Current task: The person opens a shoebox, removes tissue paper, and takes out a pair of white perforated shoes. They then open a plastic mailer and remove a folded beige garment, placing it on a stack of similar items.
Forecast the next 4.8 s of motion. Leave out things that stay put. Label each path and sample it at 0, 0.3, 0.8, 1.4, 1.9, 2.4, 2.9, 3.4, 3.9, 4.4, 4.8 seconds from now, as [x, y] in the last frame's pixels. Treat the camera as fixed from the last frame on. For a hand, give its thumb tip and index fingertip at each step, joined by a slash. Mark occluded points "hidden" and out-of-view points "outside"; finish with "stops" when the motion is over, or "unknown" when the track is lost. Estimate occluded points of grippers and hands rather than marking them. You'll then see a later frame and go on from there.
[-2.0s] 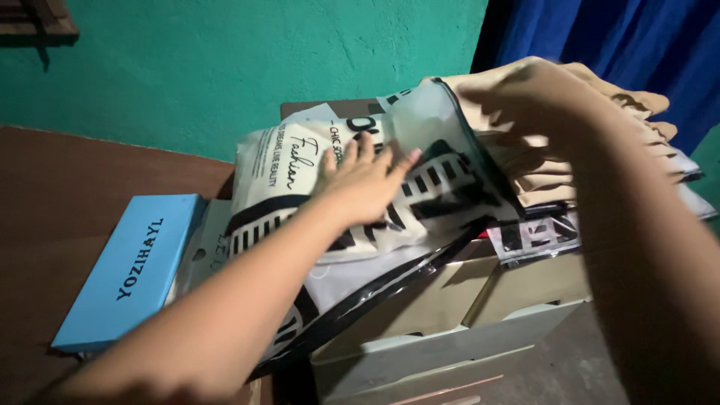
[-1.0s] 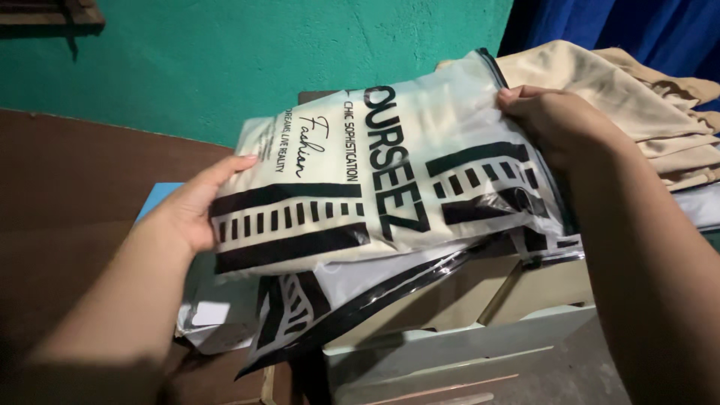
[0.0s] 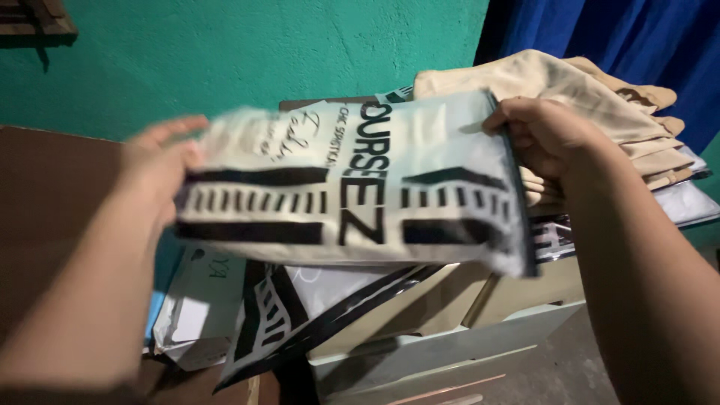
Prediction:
printed zip bag with folded cream garment: [354, 180] [352, 184] [346, 183] [331, 170] [322, 163] [344, 152] [322, 150] [312, 137] [343, 160] [368, 173] [371, 151]
left hand: [197, 159]/[202, 124] [285, 123]/[288, 100] [407, 272]/[437, 187] [408, 205]/[404, 152] [402, 167]/[392, 162] [373, 164]/[373, 167] [305, 232]/[295, 172] [286, 148]/[303, 120] [249, 190]/[251, 174] [366, 248]/[361, 179] [339, 213]/[347, 198]
right hand: [490, 114]/[498, 120] [482, 126]/[491, 125] [494, 236]/[487, 219] [441, 179]/[445, 173] [424, 165]/[419, 158] [471, 172]/[467, 155] [422, 88]/[433, 75] [417, 70]/[418, 62] [461, 193]/[455, 177] [499, 208]/[489, 195] [528, 185]/[519, 172]

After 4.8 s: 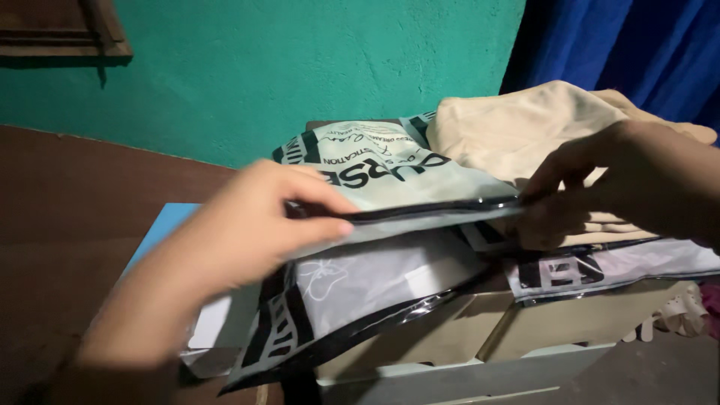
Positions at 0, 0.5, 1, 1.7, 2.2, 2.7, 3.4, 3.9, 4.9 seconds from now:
printed zip bag with folded cream garment: [382, 174] [359, 166] [348, 192] [382, 174] [361, 177] [370, 190] [381, 169] [407, 190] [362, 201]
left hand: [347, 233]/[356, 219] [447, 233]/[451, 198] [538, 183]/[519, 172] [398, 193]/[379, 193] [242, 226]/[230, 233] [294, 184]/[311, 198] [304, 151]/[317, 156] [283, 162]/[308, 154] [268, 132]/[274, 129]
right hand: [539, 214]/[531, 200] [533, 184]/[532, 176] [536, 179]/[537, 166] [561, 153]/[559, 149] [562, 155]/[561, 153] [555, 157]/[560, 173] [513, 131]/[526, 153] [482, 109]/[465, 134] [411, 131]/[416, 134]

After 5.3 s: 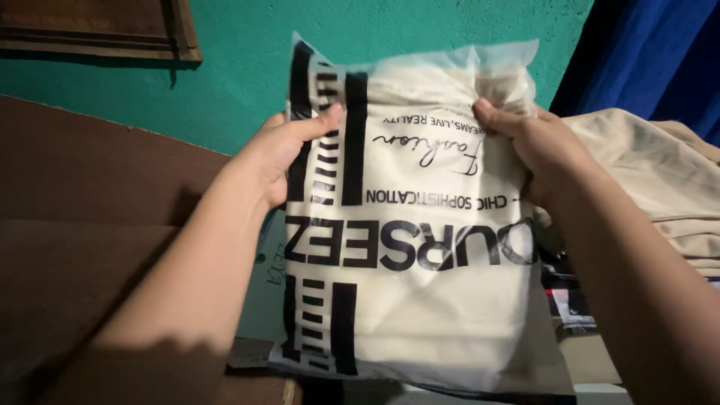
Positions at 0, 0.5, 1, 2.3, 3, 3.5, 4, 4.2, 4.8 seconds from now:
printed zip bag with folded cream garment: [411, 219] [414, 244] [411, 241] [395, 258] [398, 260] [396, 257] [399, 250] [395, 254] [413, 210]
left hand: [341, 115]/[344, 124] [347, 117]/[350, 139] [346, 126]/[347, 145] [362, 194]/[333, 148] [389, 197]/[391, 173] [382, 198]/[389, 174] [350, 218]/[328, 242] [343, 211]/[340, 226] [300, 139]/[334, 129]
right hand: [477, 105]/[473, 113] [481, 102]/[468, 135] [484, 110]/[486, 113] [385, 194]/[413, 165] [396, 197]/[414, 167] [391, 202]/[407, 171] [403, 186]/[456, 158] [427, 197]/[472, 167] [463, 133]/[447, 166]

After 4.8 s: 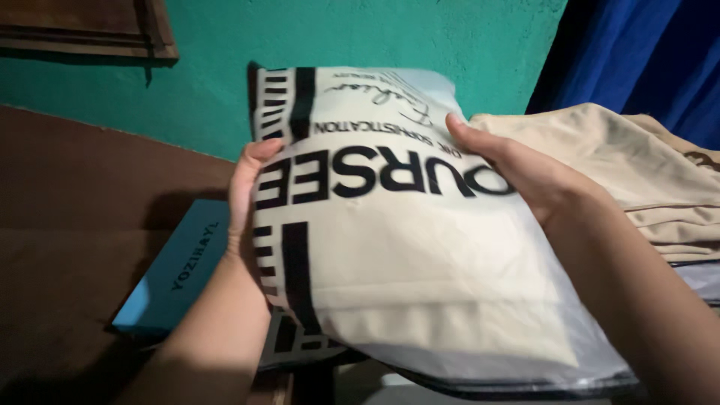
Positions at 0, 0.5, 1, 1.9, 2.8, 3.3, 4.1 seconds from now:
printed zip bag with folded cream garment: [405, 214] [220, 212] [155, 249] [211, 245] [213, 250] [218, 263] [218, 263]
empty printed zip bag: [298, 343] [298, 343] [298, 343] [298, 343] [378, 242] [393, 242] [388, 215]
left hand: [283, 141]/[318, 129] [145, 231]/[179, 204] [83, 254]/[116, 217] [182, 280]/[157, 283] [265, 238]/[251, 226] [319, 242]/[300, 225] [303, 218]/[292, 181]
right hand: [449, 132]/[433, 166] [337, 152]/[324, 162] [272, 186]/[269, 193] [259, 205]/[281, 203] [381, 236]/[383, 200] [442, 212]/[448, 182] [448, 283]/[434, 259]

